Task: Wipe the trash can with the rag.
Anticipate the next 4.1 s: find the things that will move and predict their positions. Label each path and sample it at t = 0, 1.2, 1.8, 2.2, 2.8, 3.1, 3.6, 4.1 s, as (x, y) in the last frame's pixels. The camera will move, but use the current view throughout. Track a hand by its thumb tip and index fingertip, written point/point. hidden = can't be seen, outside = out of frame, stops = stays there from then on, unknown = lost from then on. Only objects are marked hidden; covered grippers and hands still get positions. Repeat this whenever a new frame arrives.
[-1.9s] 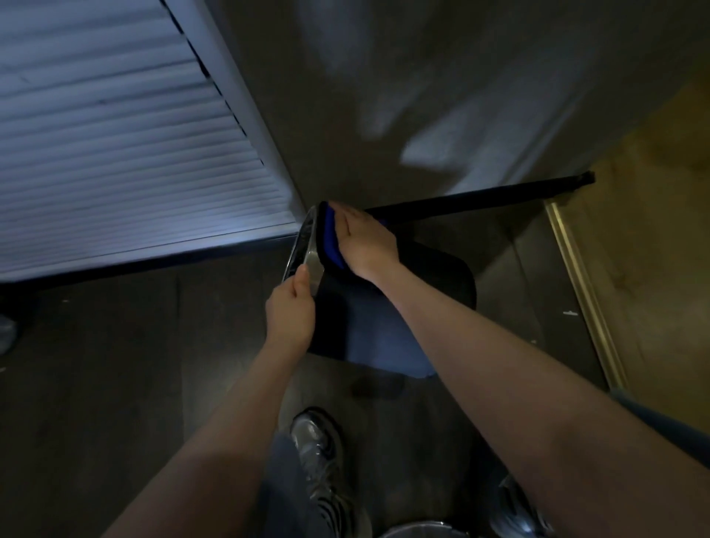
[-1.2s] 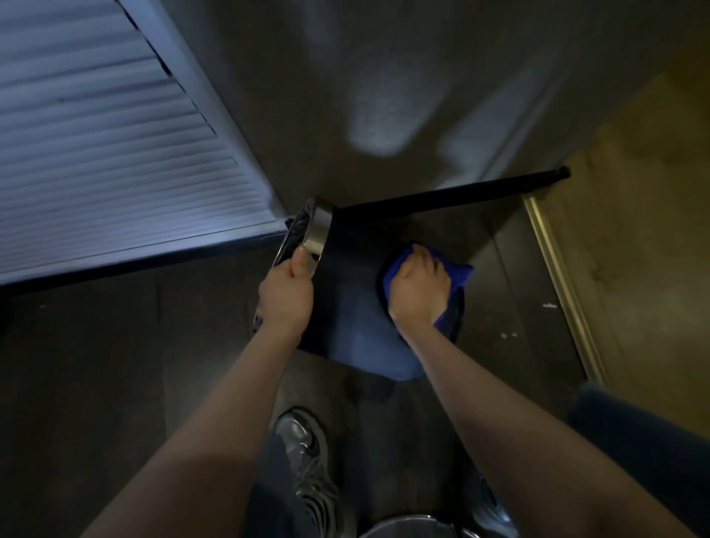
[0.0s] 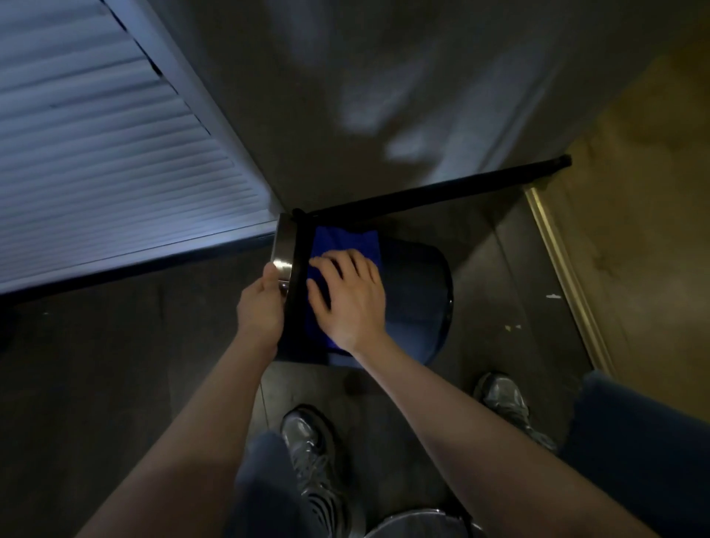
dark trash can with metal rim: (362, 291) (358, 291) (360, 277) (353, 287) (350, 285) (347, 289) (350, 286) (348, 293)
blue rag with black trim: (344, 266) (402, 285) (439, 279) (427, 286) (328, 257) (405, 282) (345, 251) (421, 290)
left hand: (269, 261)/(294, 281) (279, 247)/(303, 268) (298, 283)/(316, 287) (282, 255)/(290, 277) (269, 256)/(284, 283) (271, 258)/(285, 279) (273, 248)/(288, 272) (256, 264)/(283, 288)
right hand: (313, 280)/(316, 262) (373, 287)/(373, 262) (430, 254)/(429, 234) (418, 251)/(416, 238) (298, 241)/(300, 216) (382, 273)/(378, 247) (321, 220)/(325, 201) (407, 265)/(410, 245)

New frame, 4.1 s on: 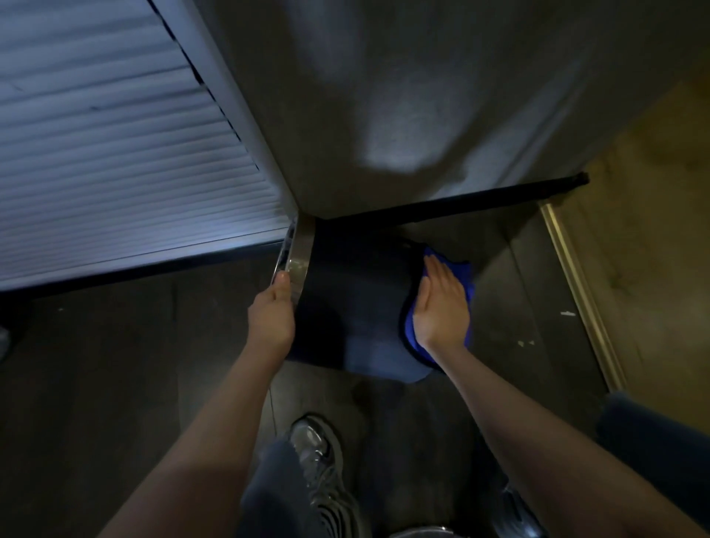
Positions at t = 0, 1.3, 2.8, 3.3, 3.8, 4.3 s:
blue rag with black trim: (439, 302) (361, 257) (449, 302) (384, 273) (434, 285) (435, 310)
left hand: (279, 269)/(304, 294) (308, 263)/(318, 288) (303, 256)/(315, 279) (302, 255)/(315, 276) (291, 295)/(308, 310) (323, 255)/(325, 273)
right hand: (426, 276)/(429, 256) (329, 261)/(324, 229) (451, 266)/(447, 262) (356, 273)/(352, 245) (416, 270)/(412, 250) (442, 275)/(436, 267)

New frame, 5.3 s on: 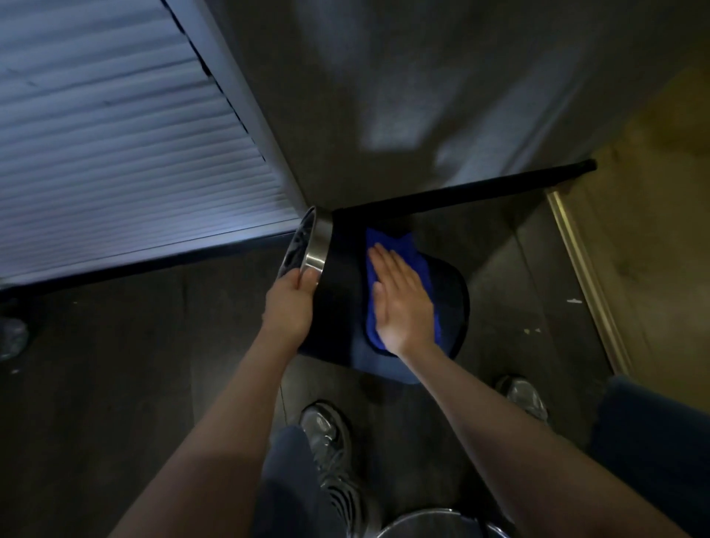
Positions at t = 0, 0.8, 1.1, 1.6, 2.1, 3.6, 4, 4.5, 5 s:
dark trash can with metal rim: (371, 300) (372, 300) (373, 304) (376, 302) (378, 301) (372, 310) (375, 307) (375, 293) (376, 281)
blue rag with black trim: (399, 283) (384, 262) (442, 291) (436, 296) (391, 285) (373, 232) (354, 262) (430, 287) (446, 276)
left hand: (314, 266)/(324, 283) (319, 267)/(327, 278) (318, 271)/(326, 287) (338, 260)/(345, 274) (337, 262)/(343, 280) (332, 273)/(348, 303) (313, 261)/(323, 274) (323, 283)/(324, 293) (312, 274)/(328, 296)
right hand: (376, 279)/(373, 257) (368, 237)/(370, 214) (430, 269)/(437, 252) (430, 268)/(440, 253) (368, 308)/(367, 274) (369, 203)/(362, 210) (333, 281)/(331, 244) (420, 280)/(417, 257) (442, 253)/(448, 236)

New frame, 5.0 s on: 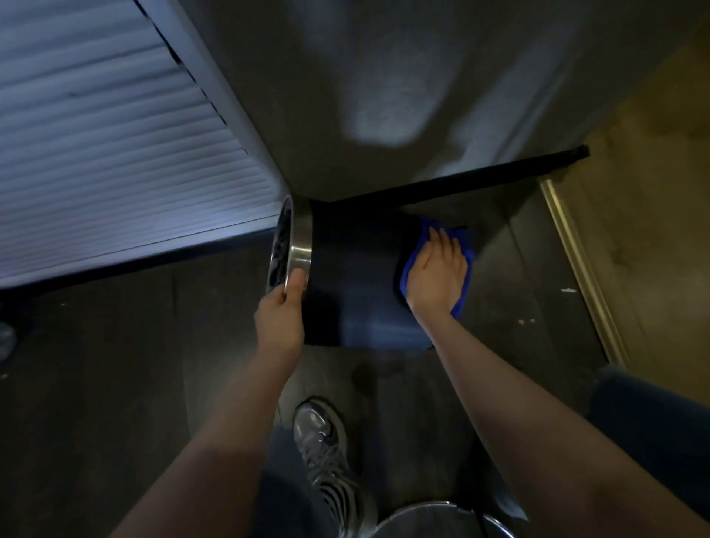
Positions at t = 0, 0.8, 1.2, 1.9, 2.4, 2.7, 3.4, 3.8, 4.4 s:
dark trash can with metal rim: (364, 275) (352, 288) (343, 291) (359, 285) (350, 297) (355, 296) (358, 292) (367, 282) (369, 271)
blue rag with black trim: (437, 268) (338, 268) (416, 287) (329, 243) (328, 208) (357, 201) (372, 235) (377, 262) (444, 262)
left hand: (297, 269)/(315, 291) (272, 251)/(285, 280) (264, 253)/(283, 287) (264, 230)/(282, 246) (291, 255)/(307, 297) (309, 258)/(314, 296) (298, 248)/(308, 287) (302, 227)/(311, 258) (315, 250)/(322, 254)
right hand: (432, 245)/(438, 228) (325, 291)/(311, 262) (408, 263)/(411, 245) (304, 224)/(307, 195) (342, 187)/(333, 192) (369, 191)/(364, 192) (381, 213)/(372, 210) (355, 272)/(361, 240) (445, 249)/(444, 230)

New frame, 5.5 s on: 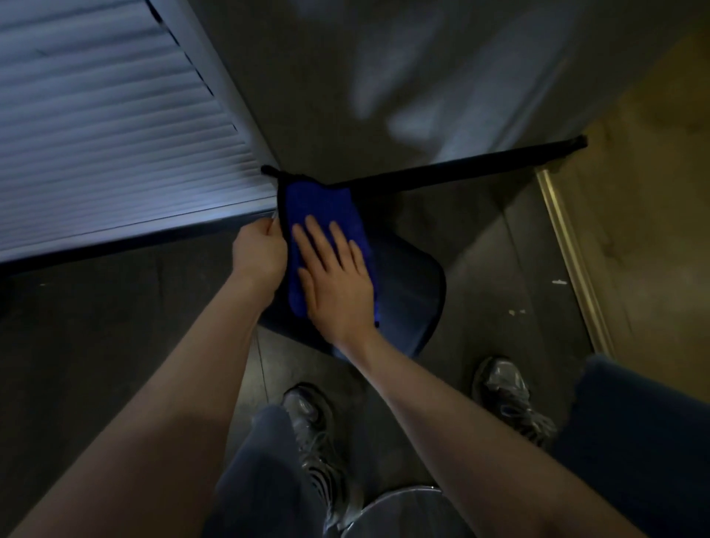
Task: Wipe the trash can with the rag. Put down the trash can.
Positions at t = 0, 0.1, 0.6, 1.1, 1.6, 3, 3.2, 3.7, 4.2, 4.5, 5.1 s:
dark trash can with metal rim: (355, 283) (354, 285) (341, 285) (350, 292) (368, 310) (404, 295) (374, 239) (364, 245) (346, 239) (348, 239) (357, 272)
blue rag with black trim: (324, 238) (332, 245) (412, 249) (359, 213) (392, 214) (481, 240) (460, 210) (443, 240) (415, 261) (421, 265) outside
left hand: (277, 216)/(294, 237) (278, 217)/(293, 235) (288, 220)/(298, 239) (313, 218)/(330, 264) (372, 289)/(356, 317) (339, 276)/(335, 267) (323, 251)/(322, 235) (333, 299)/(336, 291) (290, 281)/(293, 276) (291, 279)/(302, 276) (336, 67)/(436, 144)
right hand: (304, 265)/(302, 228) (320, 282)/(313, 246) (414, 236)/(408, 250) (346, 200)/(350, 174) (388, 209)/(372, 204) (466, 186)/(468, 192) (462, 178)/(461, 180) (438, 223)/(448, 194) (419, 247)/(435, 205) (438, 240)/(439, 222) outside

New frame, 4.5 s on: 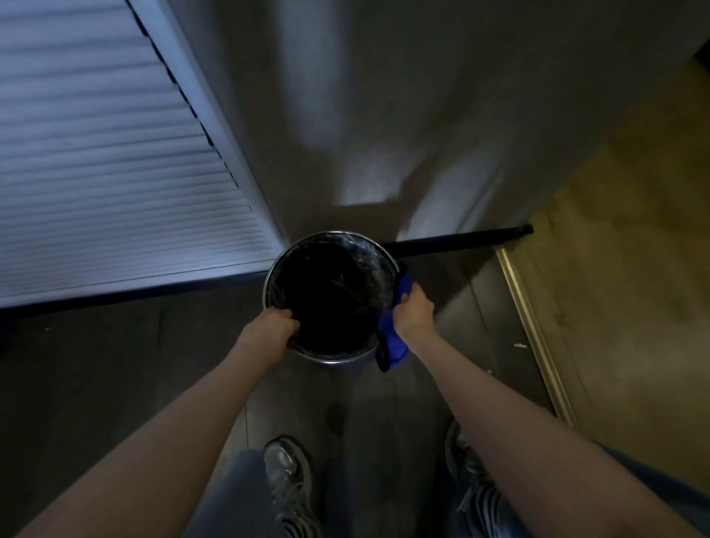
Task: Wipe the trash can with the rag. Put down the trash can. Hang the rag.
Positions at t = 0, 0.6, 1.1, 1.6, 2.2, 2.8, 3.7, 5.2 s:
blue rag with black trim: (394, 324) (405, 178) hidden hidden hidden hidden hidden hidden
left hand: (284, 330)/(294, 329) (328, 206)/(384, 248) unknown
right hand: (407, 303)/(408, 289) (451, 155)/(414, 133) unknown

